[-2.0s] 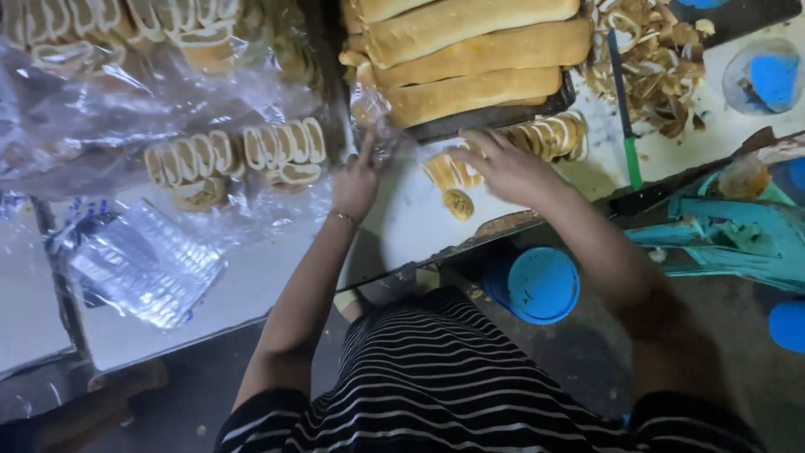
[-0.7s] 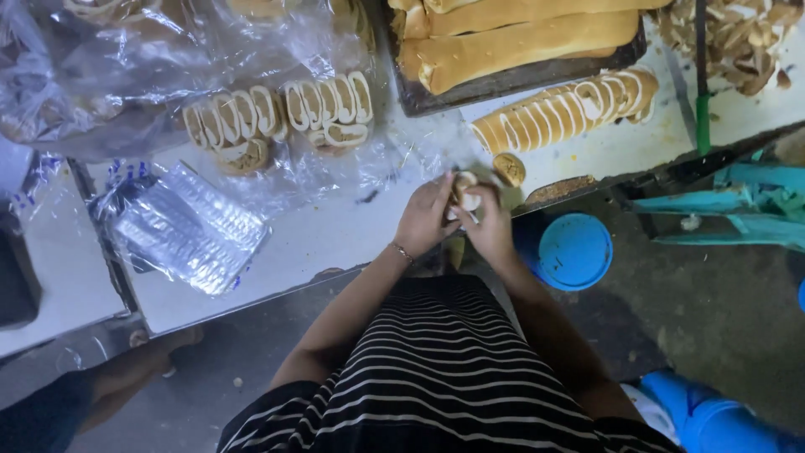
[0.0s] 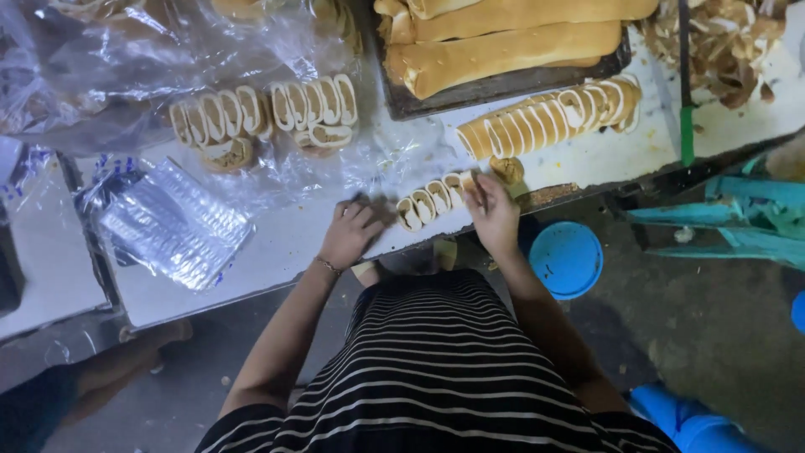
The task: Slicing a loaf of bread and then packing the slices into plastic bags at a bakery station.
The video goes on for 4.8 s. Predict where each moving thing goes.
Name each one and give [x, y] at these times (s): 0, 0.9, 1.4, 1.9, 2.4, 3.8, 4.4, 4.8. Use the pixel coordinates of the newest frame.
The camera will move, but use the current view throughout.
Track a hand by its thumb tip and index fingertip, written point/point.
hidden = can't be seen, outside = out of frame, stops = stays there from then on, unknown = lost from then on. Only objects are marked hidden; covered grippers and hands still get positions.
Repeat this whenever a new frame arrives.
clear plastic bag: [409, 157] [409, 157] [409, 157] [406, 156] [409, 171] [408, 195] [320, 133] [318, 131]
bunch of rolled bread slices: [434, 200] [440, 204] [438, 193] [425, 232] [418, 170] [409, 197] [313, 98] [313, 103]
clear plastic bag: hidden hidden hidden hidden hidden hidden [185, 224] [318, 221]
left hand: [385, 230]/[381, 227] [419, 240]/[425, 225] [430, 228]/[427, 219] [403, 196]/[419, 183] [393, 214]/[387, 209] [403, 203]/[411, 172] [228, 241]/[225, 238] [309, 240]/[313, 227]
right hand: [463, 194]/[477, 178] [461, 193]/[464, 176] [403, 232]/[421, 178] [433, 274]/[412, 226] [398, 195]/[397, 169] [420, 205]/[416, 200] [321, 149]/[322, 149] [313, 243]/[294, 208]

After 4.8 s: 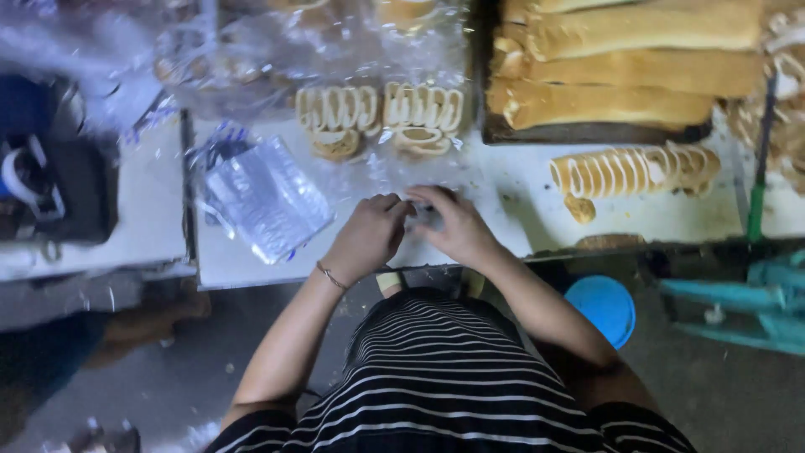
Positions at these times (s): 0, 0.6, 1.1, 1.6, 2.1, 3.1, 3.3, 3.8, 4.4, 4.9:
clear plastic bag: [413, 211] [541, 214] [526, 189] [503, 182] [503, 182] [503, 182] [503, 182] [508, 185] [512, 188] [505, 209]
bunch of rolled bread slices: [579, 174] [579, 174] [589, 169] [530, 229] [533, 233] [533, 226] [539, 230] [534, 229] [533, 245] [521, 218]
left hand: [404, 227]/[409, 216] [528, 189]/[526, 192] [540, 214]/[531, 213] [521, 232]/[498, 232] [529, 251]/[536, 205] [488, 243]/[488, 236] [518, 252]/[519, 244] [500, 215]/[496, 212] [493, 199]/[506, 196] [478, 228]/[474, 214]
right hand: [410, 230]/[405, 192] [587, 218]/[579, 225] [645, 184]/[588, 180] [541, 242]/[556, 221] [531, 236]/[551, 227] [557, 226]/[573, 210] [554, 216]/[562, 198] [516, 260]/[529, 213] [526, 283]/[525, 238] [499, 253]/[500, 226]

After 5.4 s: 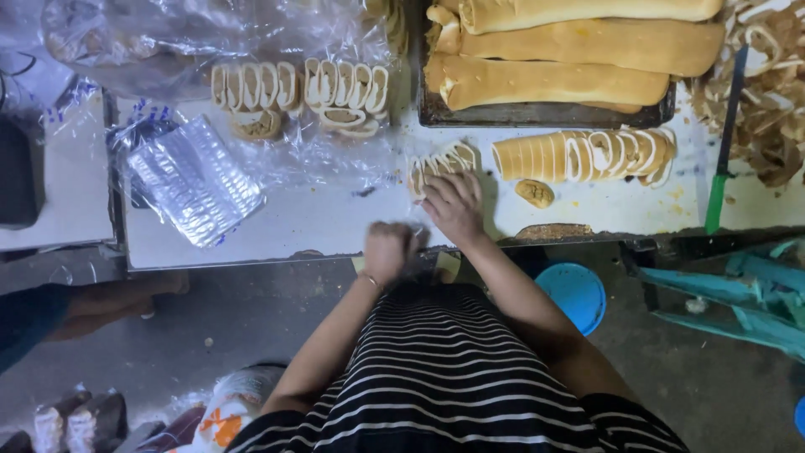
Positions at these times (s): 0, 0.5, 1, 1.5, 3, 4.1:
round bread end piece: [535, 193] [535, 193] [535, 193] [532, 190] hidden [253, 124]
clear plastic bag: [434, 195] [420, 191] [436, 207] [457, 217] [249, 109] [248, 113]
bunch of rolled bread slices: [444, 169] [429, 166] [442, 185] [454, 218] [238, 79] [247, 85]
clear plastic bag: hidden hidden hidden hidden [157, 174] [478, 245]
left hand: [418, 239]/[410, 239] [402, 242]/[396, 243] [446, 214]/[457, 196] [425, 210]/[456, 196] [230, 147]/[235, 139] [443, 241]/[453, 248]
right hand: [420, 196]/[425, 189] [434, 183]/[444, 169] [448, 235]/[454, 230] [551, 179]/[546, 196] [216, 126]/[215, 100] [534, 206]/[525, 214]

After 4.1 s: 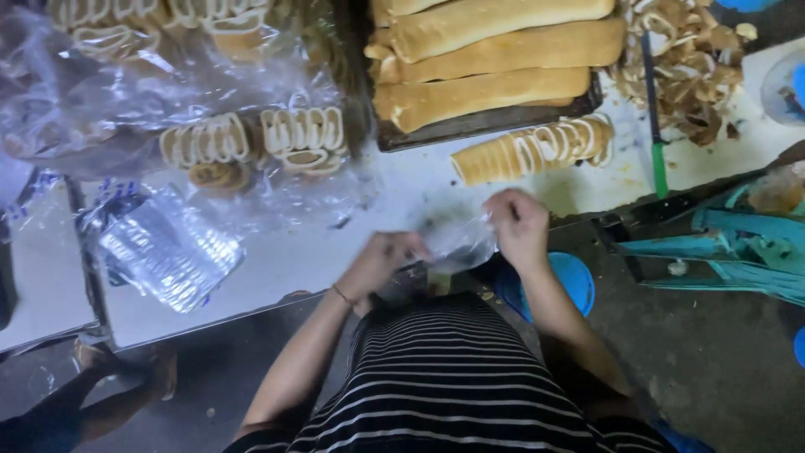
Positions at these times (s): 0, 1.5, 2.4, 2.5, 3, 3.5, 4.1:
clear plastic bag: [450, 243] [425, 161] [425, 161] [425, 161] [425, 161] [417, 168] [444, 191]
bunch of rolled bread slices: [484, 161] [478, 174] [479, 204] [478, 209] [462, 203] [467, 207] [450, 209]
left hand: [419, 247]/[430, 252] [464, 190]/[466, 188] [474, 226]/[466, 179] [474, 225]/[464, 180] [435, 226]/[448, 217] [408, 200]/[408, 192] [428, 211]/[422, 202]
right hand: [495, 197]/[489, 207] [474, 224]/[488, 161] [478, 205]/[492, 196] [478, 204]/[483, 198] [472, 183]/[472, 169] [464, 243]/[456, 203] [427, 240]/[436, 206]

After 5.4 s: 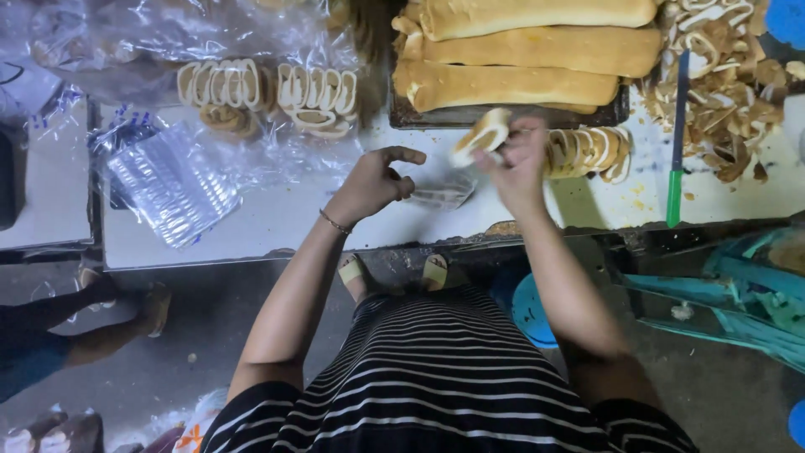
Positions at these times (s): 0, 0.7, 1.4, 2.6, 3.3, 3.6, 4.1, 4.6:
clear plastic bag: [438, 189] [301, 101] [306, 111] stops
bunch of rolled bread slices: [436, 196] [310, 70] [301, 84] stops
rolled bread slice: [482, 136] [310, 106] [313, 118] stops
clear plastic bag: hidden [189, 184] [393, 190] [432, 165] stops
bunch of rolled bread slices: hidden hidden [503, 141] [461, 194] [404, 224] [401, 219] [409, 216] [402, 216]
left hand: [406, 187]/[422, 164] [203, 211]/[211, 209] [371, 176]/[369, 177] [442, 212]/[439, 202] [410, 245]/[408, 193] [405, 245]/[404, 197] [404, 245]/[401, 200] [369, 246]/[377, 237]
right hand: [468, 154]/[513, 126] [316, 124]/[304, 121] [382, 192]/[392, 165] [456, 213]/[484, 189] [405, 227]/[420, 217] [408, 221]/[414, 213] [532, 175]/[535, 159] [431, 222]/[434, 204]

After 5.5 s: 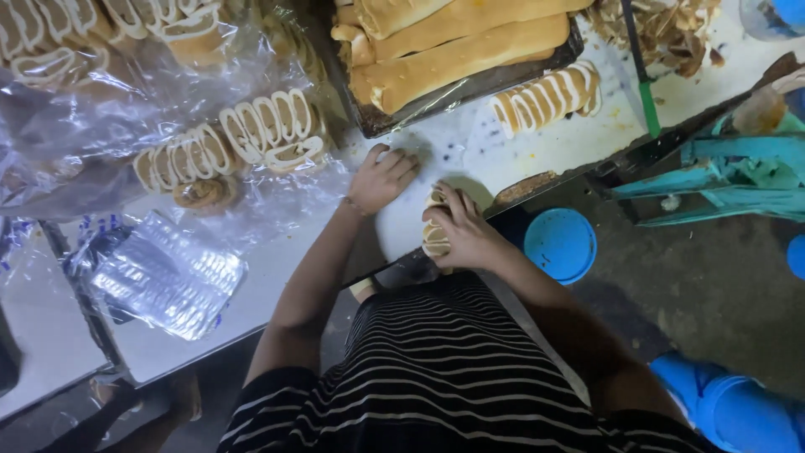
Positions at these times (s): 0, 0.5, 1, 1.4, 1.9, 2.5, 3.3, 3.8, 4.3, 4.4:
clear plastic bag: [428, 145] [443, 152] [443, 184] [430, 157] [434, 187] [462, 192] [434, 187] [420, 178] [333, 162] [304, 143]
bunch of rolled bread slices: [436, 229] [460, 223] [452, 197] [439, 132] [446, 158] [472, 174] [452, 200] [441, 195] [325, 187] [287, 164]
rolled bread slice: hidden hidden hidden hidden hidden [513, 109] [508, 113] [425, 168] hidden hidden
left hand: [413, 170]/[414, 167] [434, 170]/[435, 169] [425, 194]/[421, 191] [424, 199]/[419, 198] [423, 226]/[421, 219] [497, 197]/[495, 157] [426, 206]/[434, 176] [418, 202]/[413, 166] [220, 282]/[216, 276] [217, 293]/[215, 286]
right hand: [438, 257]/[425, 219] [473, 258]/[448, 220] [440, 227]/[434, 187] [412, 159]/[430, 138] [466, 179]/[479, 170] [503, 204]/[507, 197] [498, 118]/[503, 106] [439, 175]/[453, 154] [339, 157]/[333, 161] [314, 145]/[307, 148]

